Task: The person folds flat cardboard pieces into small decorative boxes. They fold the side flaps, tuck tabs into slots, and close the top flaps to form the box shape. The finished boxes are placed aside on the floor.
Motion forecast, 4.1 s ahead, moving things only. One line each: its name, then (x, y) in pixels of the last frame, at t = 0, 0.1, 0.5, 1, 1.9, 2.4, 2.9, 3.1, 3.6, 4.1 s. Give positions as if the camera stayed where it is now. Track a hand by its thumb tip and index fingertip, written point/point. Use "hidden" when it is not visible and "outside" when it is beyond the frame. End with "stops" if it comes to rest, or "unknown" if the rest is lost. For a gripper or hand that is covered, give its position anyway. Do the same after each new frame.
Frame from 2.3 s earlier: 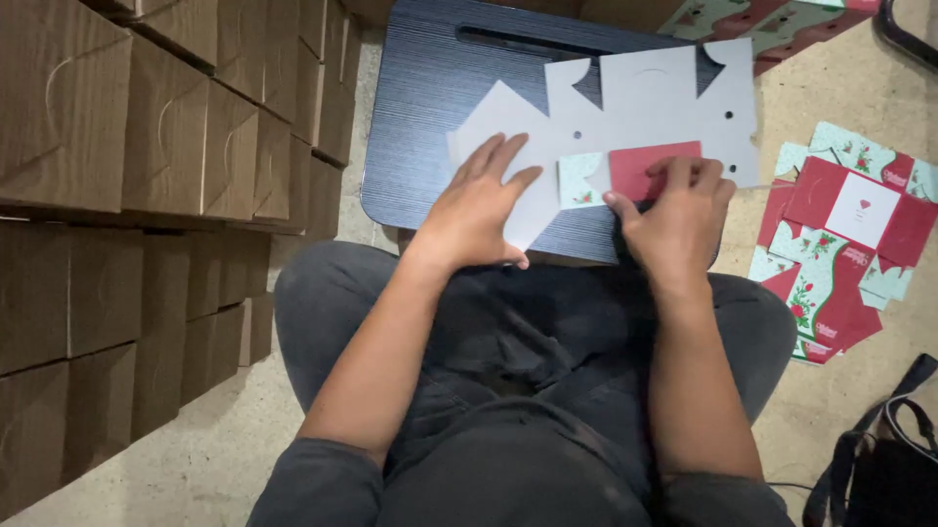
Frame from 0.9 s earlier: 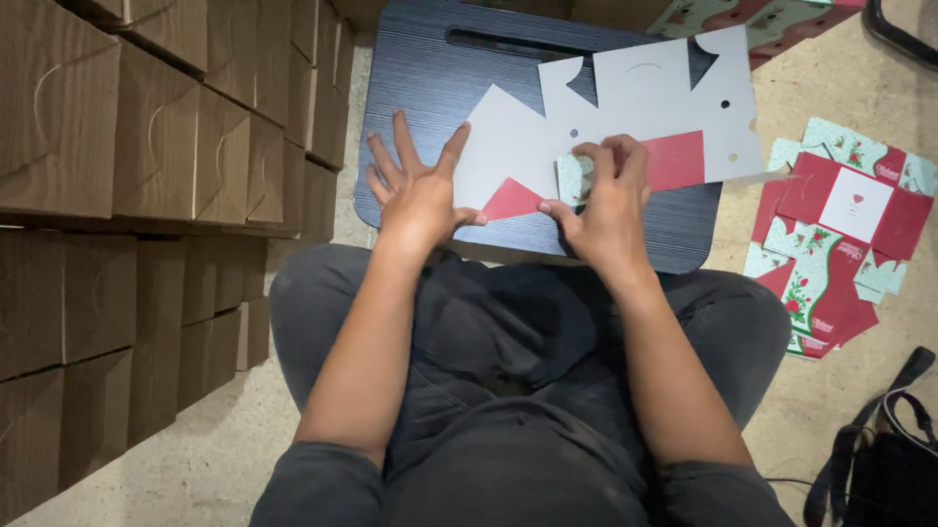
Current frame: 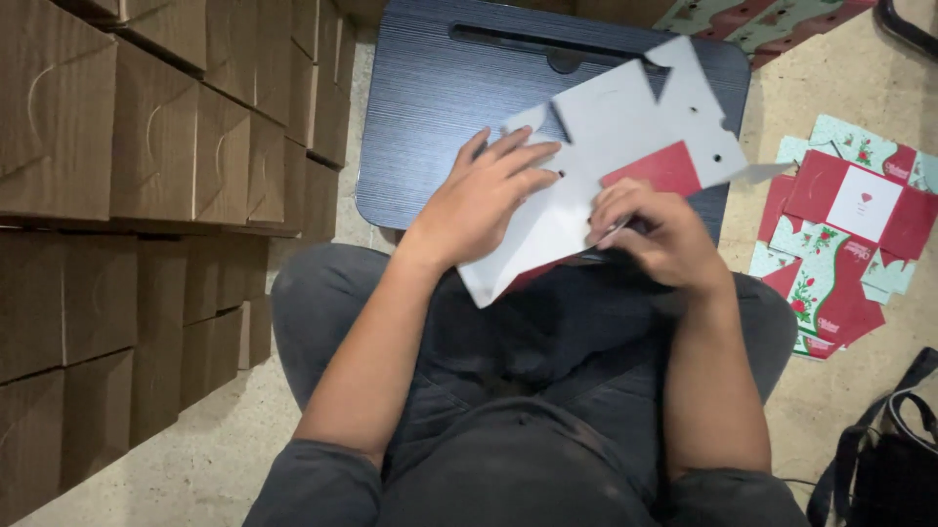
red and mint floral cardboard box: (601, 164) (601, 165) (537, 141) (481, 148) (530, 151) (528, 150) (530, 147) (532, 148) (536, 150) (587, 155)
left hand: (522, 196)/(552, 182) (519, 203)/(553, 194) (543, 235)/(542, 194) (559, 205)/(527, 148) (584, 225)/(595, 187) (559, 261)/(584, 198) (553, 194)/(560, 160) (535, 176)/(532, 131) (509, 252)/(510, 158) (533, 242)/(553, 182)
right hand: (591, 244)/(598, 236) (578, 244)/(578, 241) (660, 164)/(663, 164) (582, 237)/(587, 172) (613, 172)/(668, 124) (656, 172)/(643, 172) (584, 213)/(597, 181) (553, 192)/(597, 173) (569, 187)/(596, 170) (626, 190)/(636, 187)

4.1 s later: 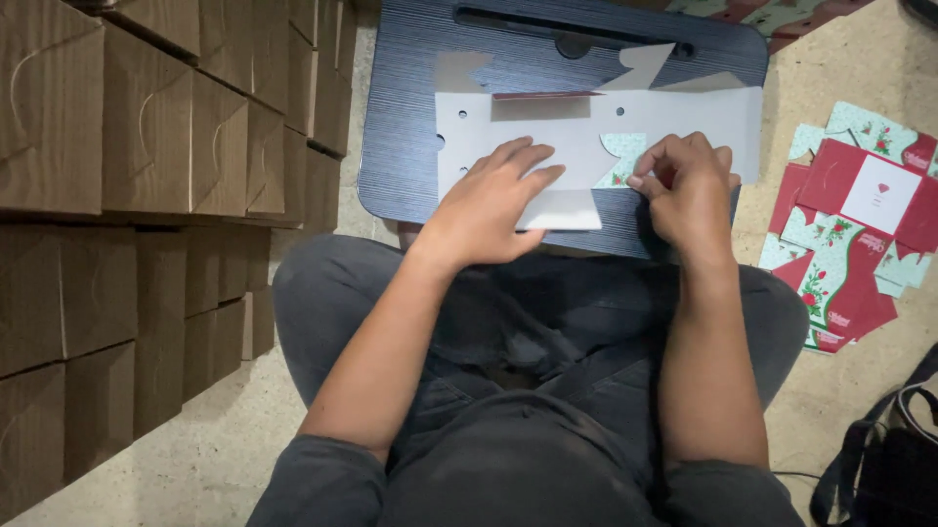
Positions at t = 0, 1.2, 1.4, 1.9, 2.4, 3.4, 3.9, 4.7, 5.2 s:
red and mint floral cardboard box: (594, 143) (598, 137) (642, 136) (647, 133) (648, 132) (649, 135) (637, 133) stops
left hand: (537, 235)/(558, 172) (511, 188)/(504, 132) (541, 262)/(546, 145) (513, 191)/(514, 127) (505, 191)/(487, 117) (534, 185)/(529, 187) (543, 183)/(533, 187) (566, 186)/(550, 189) (563, 166)/(552, 183)
right hand: (634, 180)/(643, 177) (590, 185)/(631, 183) (634, 186)/(668, 174) (592, 197)/(592, 176) (542, 192)/(586, 170) (616, 173)/(609, 176) (604, 175)/(592, 179) (602, 176)/(589, 181) (641, 191)/(650, 163)

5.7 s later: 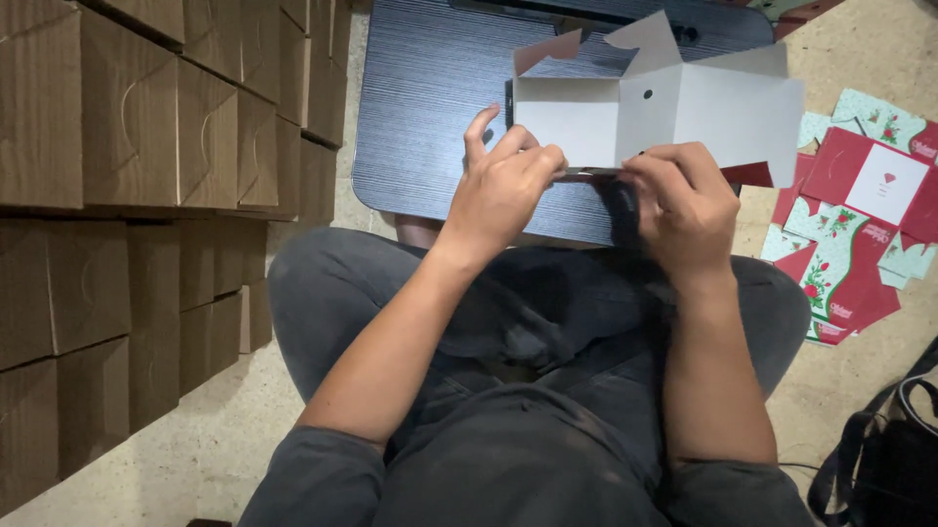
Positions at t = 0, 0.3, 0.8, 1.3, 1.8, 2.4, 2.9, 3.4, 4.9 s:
red and mint floral cardboard box: (642, 114) (641, 111) (623, 101) (595, 128) (523, 105) (526, 107) (528, 103) (527, 102) (534, 101)
left hand: (565, 166)/(555, 168) (564, 168)/(556, 172) (584, 184)/(567, 175) (517, 181)/(565, 156) (543, 174)/(545, 173) (549, 172)/(553, 163) (545, 170)/(549, 166) (546, 173)/(551, 171) (565, 172)/(572, 158)
right hand: (634, 159)/(624, 168) (608, 155)/(601, 171) (591, 172)/(585, 184) (668, 168)/(641, 165) (597, 179)/(598, 179) (616, 164)/(620, 177) (608, 166)/(623, 184) (601, 164)/(602, 156) (590, 169)/(590, 174)

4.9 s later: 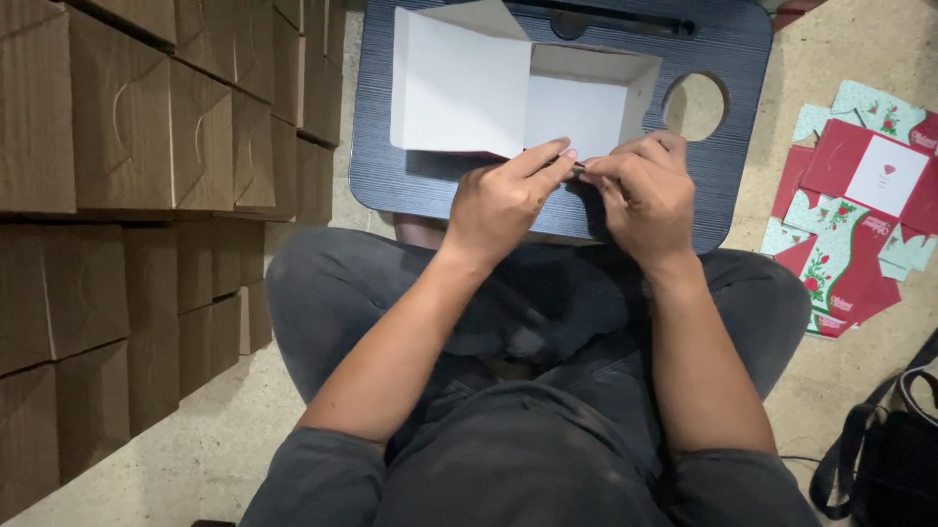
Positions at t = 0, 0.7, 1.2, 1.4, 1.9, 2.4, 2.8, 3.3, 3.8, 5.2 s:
red and mint floral cardboard box: (531, 97) (550, 106) (612, 86) (605, 102) (537, 129) (575, 180) (576, 206) (554, 194) (585, 170) (580, 165)
left hand: (563, 168)/(570, 154) (512, 128)/(504, 131) (580, 241)/(544, 85) (595, 205)/(567, 133) (553, 216)/(476, 45) (548, 253)/(549, 88) (555, 278)/(576, 116) (531, 142)/(553, 118) (574, 203)/(534, 75) (561, 168)/(514, 85)
right hand: (588, 164)/(588, 169) (633, 141)/(580, 118) (630, 156)/(655, 152) (627, 176)/(663, 168) (640, 164)/(663, 140) (664, 203)/(685, 207) (645, 208)/(648, 226) (573, 302)/(612, 171) (600, 226)/(615, 138) (602, 181)/(604, 168)

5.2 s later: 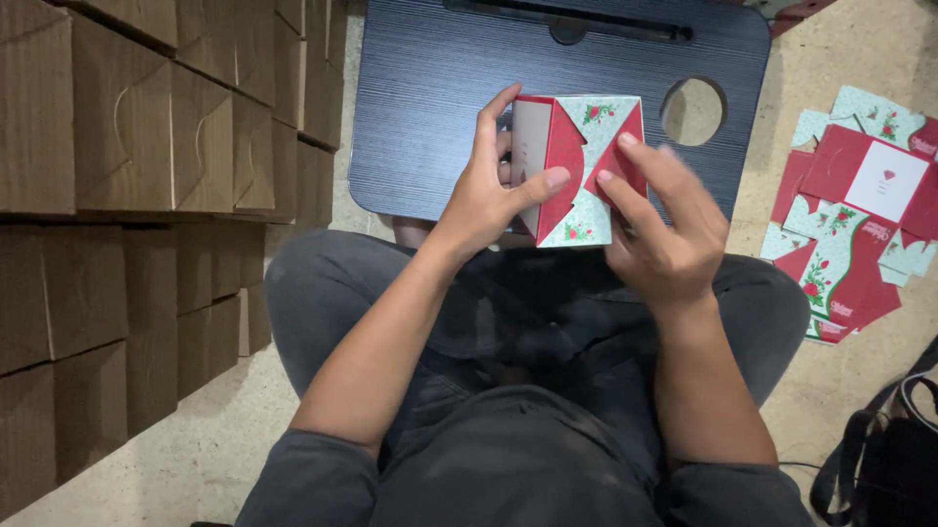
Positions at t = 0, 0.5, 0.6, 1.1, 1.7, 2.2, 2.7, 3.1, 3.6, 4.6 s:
red and mint floral cardboard box: (580, 170) (584, 170) (582, 168) (579, 166) (589, 174) (583, 176) (589, 166) (603, 183) (601, 187) (596, 178)
left hand: (561, 174)/(515, 90) (562, 171)/(522, 98) (559, 169)/(520, 97) (559, 165)/(513, 96) (555, 164)/(535, 91) (532, 155)/(542, 106) (523, 154)/(561, 105) (551, 220)/(555, 101) (578, 211)/(545, 86) (579, 240)/(541, 98)
right hand: (602, 186)/(604, 173) (624, 192)/(601, 174) (622, 191)/(598, 170) (611, 181)/(609, 184) (626, 274)/(600, 174) (637, 286)/(670, 132) (602, 284)/(650, 177) (638, 247)/(660, 146) (641, 224)/(668, 122) (620, 273)/(641, 130)

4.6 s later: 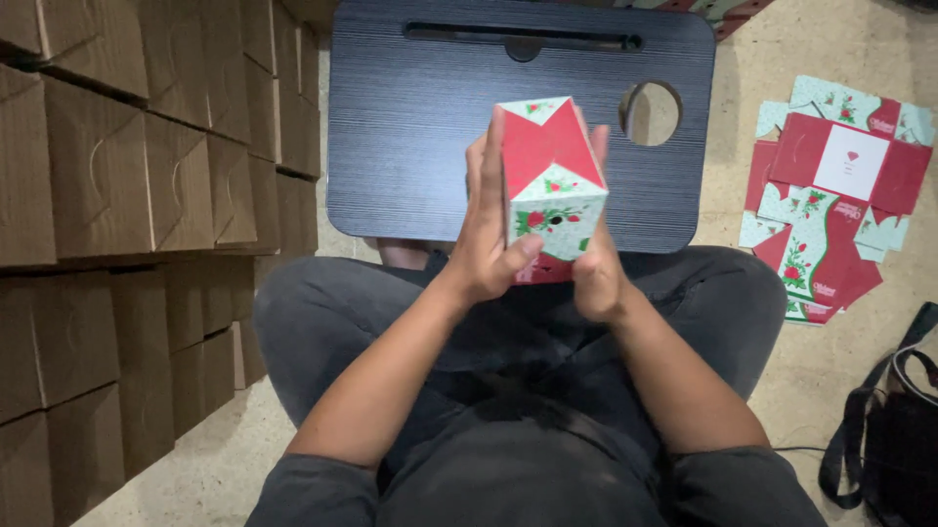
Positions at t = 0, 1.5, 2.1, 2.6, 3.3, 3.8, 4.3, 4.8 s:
left hand: (544, 244)/(494, 115) (585, 184)/(560, 133) (584, 179)/(558, 129) (581, 181)/(558, 130) stops
right hand: (579, 272)/(588, 136) (881, 34)/(899, 20) outside unknown

